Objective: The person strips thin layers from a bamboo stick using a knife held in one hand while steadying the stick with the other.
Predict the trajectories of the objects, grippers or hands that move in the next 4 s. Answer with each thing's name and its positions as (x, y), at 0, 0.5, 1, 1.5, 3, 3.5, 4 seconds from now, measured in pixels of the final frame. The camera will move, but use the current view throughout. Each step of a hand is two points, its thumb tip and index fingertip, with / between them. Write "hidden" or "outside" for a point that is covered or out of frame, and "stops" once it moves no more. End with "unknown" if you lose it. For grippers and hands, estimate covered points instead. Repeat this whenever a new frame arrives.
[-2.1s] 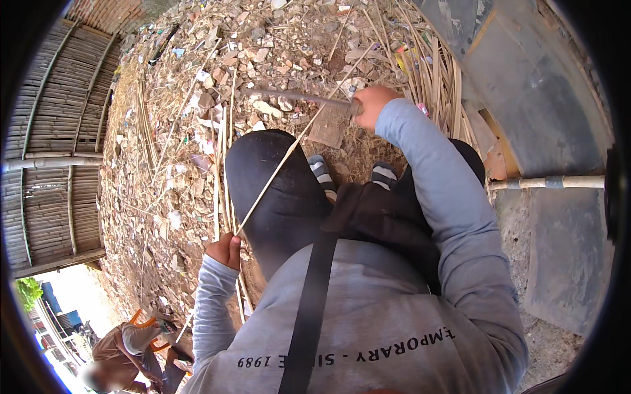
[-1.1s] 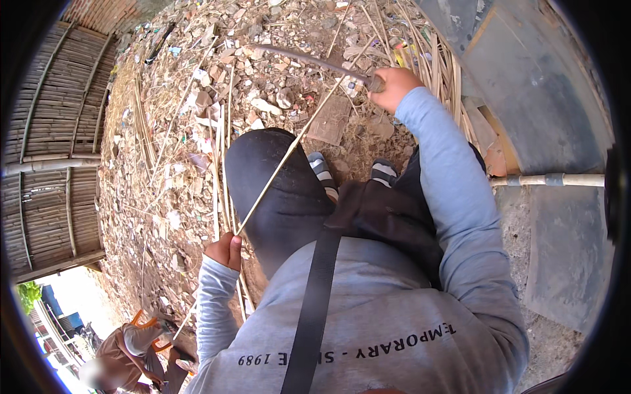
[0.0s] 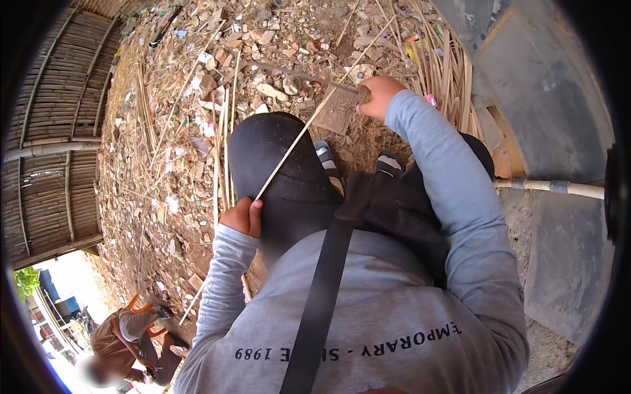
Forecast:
long curved knife: (319, 81) (316, 80) (295, 112) (303, 100) (311, 94) (320, 93) (330, 68)
thin bamboo stick: (285, 158) (281, 160) (281, 160) (283, 157) (281, 159) (275, 174) (272, 174)
left hand: (259, 200)/(250, 214) (257, 198)/(248, 212) (259, 202)/(249, 216) (260, 200)/(250, 214) (258, 200)/(248, 215) (241, 229)/(235, 242) (234, 233)/(227, 244)
right hand: (357, 114)/(361, 101) (354, 108)/(357, 96) (349, 122)/(343, 106) (350, 117)/(345, 102) (360, 106)/(365, 96) (368, 110)/(370, 99) (371, 98)/(373, 86)

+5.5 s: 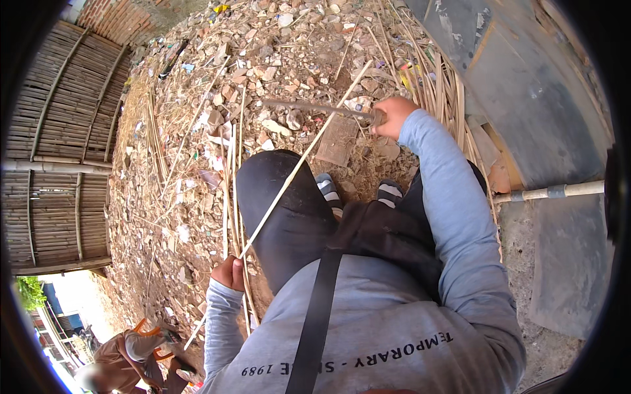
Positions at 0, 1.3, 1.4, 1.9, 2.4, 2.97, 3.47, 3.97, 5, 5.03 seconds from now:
long curved knife: (331, 109) (300, 137) (294, 150) (317, 119) (307, 114) (309, 116) (313, 130) (311, 113) (346, 77) (332, 85)
left hand: (239, 259)/(238, 269) (260, 238)/(252, 250) (260, 237)/(252, 249) (260, 234)/(253, 247) (258, 233)/(252, 247) (261, 231)/(255, 243) (260, 234)/(252, 246) (261, 233)/(253, 243) (256, 233)/(250, 246) (255, 235)/(250, 247)
right hand: (377, 128)/(377, 118) (345, 151)/(344, 133) (342, 156)/(340, 137) (347, 148)/(355, 138) (344, 141)/(349, 128) (348, 142)/(350, 126) (355, 145)/(358, 131) (356, 134)/(358, 116) (374, 111)/(380, 100) (370, 116)/(375, 104)

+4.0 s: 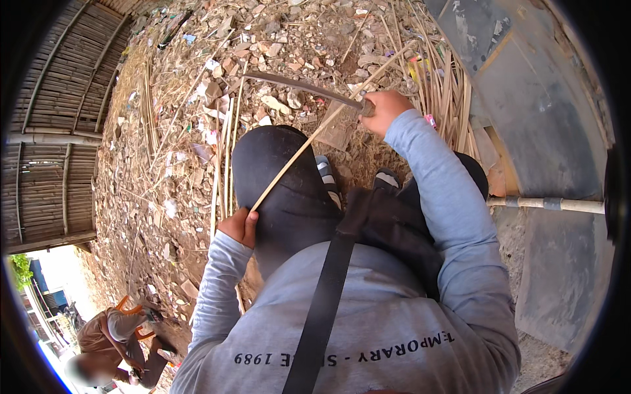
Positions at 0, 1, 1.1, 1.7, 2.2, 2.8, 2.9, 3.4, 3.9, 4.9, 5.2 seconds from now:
long curved knife: (319, 92) (361, 60) (345, 66) (335, 90) (367, 67) (353, 66) (334, 87) (395, 44) (374, 27) (410, 34) (309, 104)
thin bamboo stick: (286, 167) (282, 166) (282, 166) (268, 178) (269, 175) (268, 176) (267, 178) (271, 171) (264, 134) (313, 138) (291, 154)
left hand: (256, 212)/(245, 222) (250, 212)/(243, 225) (249, 213)/(243, 226) (218, 240)/(218, 257) (219, 239)/(217, 253) (220, 239)/(217, 252) (221, 241)/(217, 252) (230, 228)/(228, 240) (250, 161)/(246, 173) (239, 232)/(235, 240) (248, 229)/(244, 236)
right hand: (364, 119)/(367, 101) (385, 98)/(392, 89) (380, 102)/(386, 91) (372, 118)/(375, 108) (387, 103)/(389, 97) (389, 101)/(391, 93) (382, 108)/(383, 95) (394, 80)/(403, 77) (373, 83)/(375, 85) (397, 57)/(401, 58) (358, 124)/(363, 104)

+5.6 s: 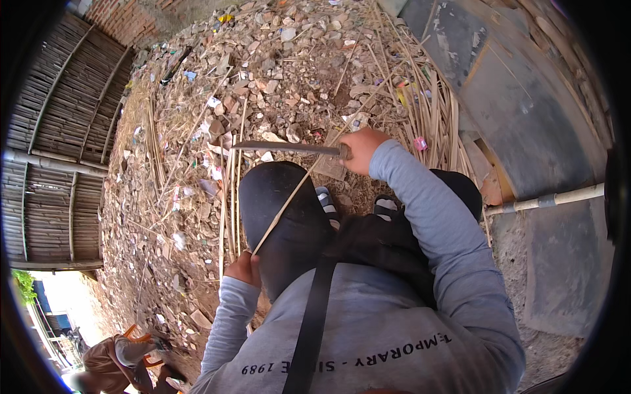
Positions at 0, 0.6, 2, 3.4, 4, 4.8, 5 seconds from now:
long curved knife: (301, 149) (322, 106) (373, 73) (304, 148) (321, 131) (328, 120) (311, 142)
left hand: (255, 256)/(250, 262) (255, 252)/(251, 258) (243, 270)/(237, 267) (263, 258)/(257, 268) (265, 255)/(258, 262) (263, 255)/(257, 261) (261, 258)/(255, 266)
right hand: (345, 161)/(353, 149) (355, 141)/(360, 131) (363, 111)/(361, 110) (347, 163)/(349, 148) (359, 152)/(361, 144) (366, 147)/(365, 136) (363, 151)/(361, 139)

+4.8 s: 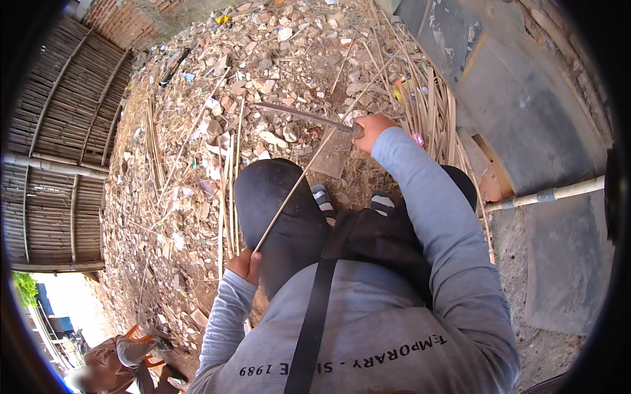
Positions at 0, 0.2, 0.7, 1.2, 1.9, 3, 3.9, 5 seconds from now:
long curved knife: (317, 119) (301, 141) (306, 145) (311, 133) (306, 133) (349, 97) (369, 68) (369, 69)
thin bamboo stick: (292, 192) (289, 195) (288, 198) (285, 202) (286, 196) (283, 205) (292, 192) (297, 189)
left hand: (257, 254)/(252, 261) (256, 257)/(250, 266) (253, 262)/(248, 272) (251, 268)/(248, 276) (248, 266)/(246, 276) (247, 266)/(241, 275) (238, 272)/(239, 292) (255, 268)/(259, 278)
right hand: (356, 144)/(355, 133) (353, 148)/(351, 137) (358, 145)/(356, 134) (358, 145)/(358, 134) (356, 144)/(358, 132) (375, 125)/(376, 117) (362, 107)/(357, 100) (361, 111)/(351, 102)

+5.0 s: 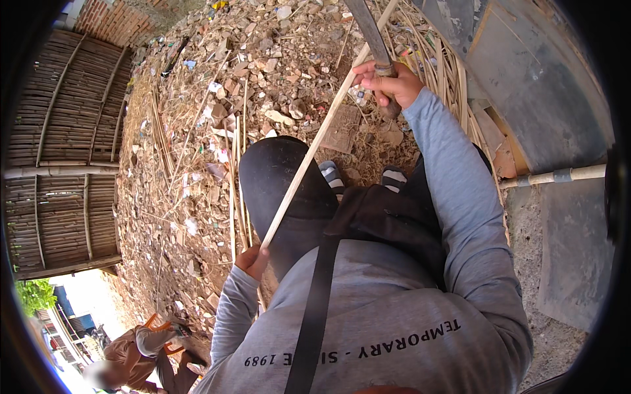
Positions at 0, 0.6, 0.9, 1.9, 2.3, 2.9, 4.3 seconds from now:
long curved knife: (373, 37) (364, 42) (352, 47) (305, 112) (321, 78) (302, 133) (321, 87)
thin bamboo stick: (304, 165) (304, 167) (306, 174) (297, 173) (293, 175) (294, 176) (292, 170)
left hand: (265, 248)/(269, 259) (258, 249)/(269, 260) (262, 251)/(269, 262) (267, 243)/(266, 250) (264, 242)/(265, 250) (261, 244)/(265, 251) (260, 236)/(261, 247)
right hand: (367, 82)/(357, 72) (364, 86)/(359, 79) (362, 94)/(364, 91) (353, 124)/(356, 113) (362, 101)/(368, 92) (352, 129)/(358, 117) (363, 110)/(362, 100)

